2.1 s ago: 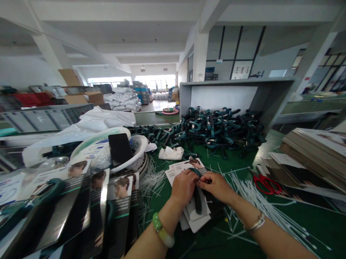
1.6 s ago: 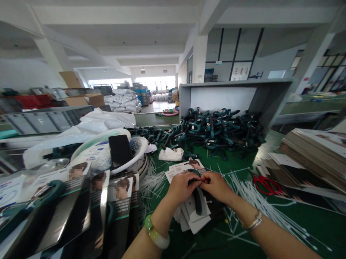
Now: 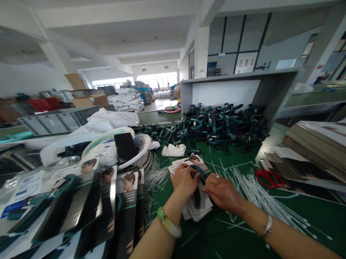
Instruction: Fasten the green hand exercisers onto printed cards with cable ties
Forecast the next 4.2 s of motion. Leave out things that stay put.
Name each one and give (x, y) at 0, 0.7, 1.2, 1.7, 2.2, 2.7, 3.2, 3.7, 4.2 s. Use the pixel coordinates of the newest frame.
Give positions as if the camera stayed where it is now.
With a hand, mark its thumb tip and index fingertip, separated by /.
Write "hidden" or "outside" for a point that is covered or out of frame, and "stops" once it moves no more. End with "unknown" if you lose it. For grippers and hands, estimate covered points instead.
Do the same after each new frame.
green hand exerciser: (199, 181) (197, 181) (197, 181) (197, 181) (195, 179) (196, 179) (194, 179) (194, 175) (199, 178)
printed card: (203, 197) (196, 191) (196, 190) (196, 190) (196, 190) (196, 190) (196, 190) (198, 190) (203, 183)
white cable tie: hidden (184, 194) (186, 190) (188, 190) (192, 189) (193, 188) (192, 190) (191, 187) (191, 190)
left hand: (198, 174)/(196, 173) (187, 191)/(184, 193) (185, 190)/(186, 190) (185, 191)/(188, 189) (187, 191)/(191, 191) (190, 191)/(193, 187) (194, 193)/(197, 192) (194, 198)/(192, 188) (189, 191)/(187, 188)
right hand: (205, 188)/(206, 193) (216, 198)/(204, 191) (204, 192)/(201, 191) (206, 213)/(197, 213) (198, 190)/(196, 191) (198, 190)/(195, 192) (197, 190)/(195, 192) (197, 178)/(195, 182) (196, 197)/(196, 202)

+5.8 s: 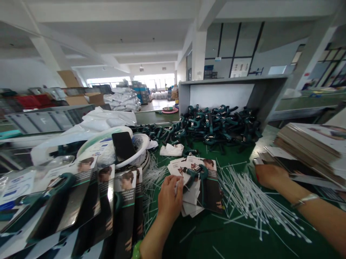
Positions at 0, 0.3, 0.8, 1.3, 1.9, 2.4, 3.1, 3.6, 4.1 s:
green hand exerciser: (197, 177) (200, 177) (200, 173) (199, 173) (198, 178) (193, 176) (196, 178) (135, 182) (37, 189)
printed card: (203, 184) (206, 186) (205, 186) (205, 185) (201, 186) (198, 187) (199, 187) (137, 192) (43, 199)
red scissors: hidden (250, 182) (216, 177) (214, 181) (215, 192) (201, 186) (251, 166) (250, 170) (249, 176)
left hand: (183, 181)/(184, 181) (198, 184)/(198, 185) (196, 180)/(196, 185) (197, 181)/(197, 186) (186, 179)/(181, 176) (190, 186)/(185, 187) (183, 182)/(181, 179) unknown

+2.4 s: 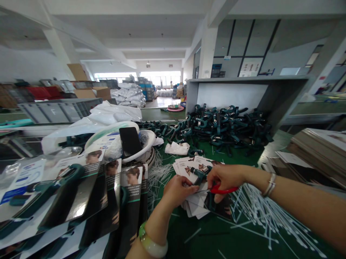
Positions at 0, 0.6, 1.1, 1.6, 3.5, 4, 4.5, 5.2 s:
green hand exerciser: (201, 177) (205, 179) (145, 179) (51, 178) stops
printed card: (207, 189) (208, 189) (147, 189) (56, 189) stops
red scissors: (216, 190) (266, 172) (264, 176) (263, 181) stops
printed card: hidden hidden (206, 187) (206, 187) (201, 190) (200, 180) (197, 177) (207, 188)
white cable tie: hidden hidden hidden hidden (244, 153) (219, 181) (218, 215) (216, 204)
left hand: (197, 187)/(191, 187) (190, 183)/(188, 180) unknown
right hand: (219, 205)/(211, 192) (259, 171)/(257, 170) (261, 172)/(258, 175) (249, 166)/(246, 169) (242, 156)/(240, 162) (219, 186)/(221, 186) (215, 210)/(218, 215) (211, 195)/(213, 199)

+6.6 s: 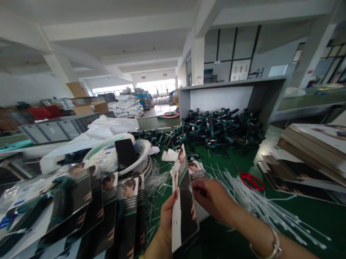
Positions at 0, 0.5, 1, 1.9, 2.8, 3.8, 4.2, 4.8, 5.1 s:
printed card: (184, 199) (188, 202) (199, 192) (188, 188) (199, 197) (196, 185) (201, 196) (206, 197) (208, 190)
white cable tie: hidden hidden (184, 193) (178, 184) hidden hidden hidden hidden hidden
white cable tie: hidden hidden hidden (225, 179) (214, 195) (214, 216) (202, 212) (202, 199) (203, 193)
left hand: (180, 190)/(184, 199) (179, 192)/(185, 197) (189, 196)/(189, 196) (181, 183)/(176, 177) (187, 196)/(184, 189) (181, 187)/(178, 180) (187, 190)/(186, 188) (199, 209)/(196, 195) (192, 215)/(198, 197)

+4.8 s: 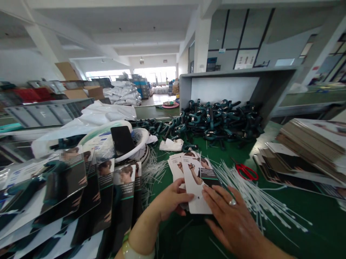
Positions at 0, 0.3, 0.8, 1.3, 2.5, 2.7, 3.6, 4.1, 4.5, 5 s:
printed card: (203, 186) (205, 180) (212, 173) (205, 165) (188, 174) (185, 176) (194, 183) stops
green hand exerciser: hidden hidden hidden hidden hidden hidden (193, 140) (194, 153) (187, 173) (193, 176)
white cable tie: (202, 188) (203, 182) (204, 171) (210, 175) (178, 175) (182, 178) (195, 188) (195, 188) hidden hidden
left hand: (196, 197)/(194, 184) (190, 201)/(196, 185) (204, 171)/(206, 173) (210, 173)/(207, 178) (177, 175)/(179, 177) (178, 184)/(174, 172) (183, 188)/(177, 170) (192, 196)/(182, 173) (188, 198)/(174, 167) (182, 174)/(182, 169)
right hand: (212, 213)/(204, 197) (218, 198)/(207, 188) (219, 180)/(213, 173) (222, 179)/(217, 176) (198, 194)/(190, 186) (188, 198)/(184, 188) (202, 139)/(200, 140) (198, 151)/(196, 153) (194, 172)/(191, 162) (204, 184)/(197, 175)

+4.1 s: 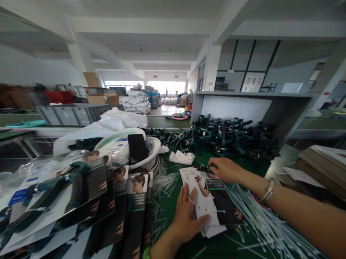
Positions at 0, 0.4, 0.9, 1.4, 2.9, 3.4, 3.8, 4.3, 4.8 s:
green hand exerciser: (208, 169) (202, 190) (207, 194) (207, 196) (209, 199) (209, 199) (209, 201) (210, 201) (213, 202)
white cable tie: hidden hidden hidden (207, 176) (211, 193) (211, 193) (211, 188) (214, 183) (214, 189)
left hand: (206, 217)/(194, 189) (201, 219)/(186, 182) (195, 191)/(194, 184) (209, 177)/(208, 175) (209, 190)/(212, 191) (209, 191)/(213, 191) (208, 192)/(214, 190) (212, 188)/(214, 189) (213, 190)/(214, 187)
right hand: (212, 167)/(210, 169) (211, 190)/(206, 178) (219, 205)/(211, 193) (216, 196)/(214, 199) (210, 196)/(214, 201) (210, 197)/(215, 202) (210, 196)/(218, 199) (211, 194)/(212, 194) (211, 189)/(206, 188)

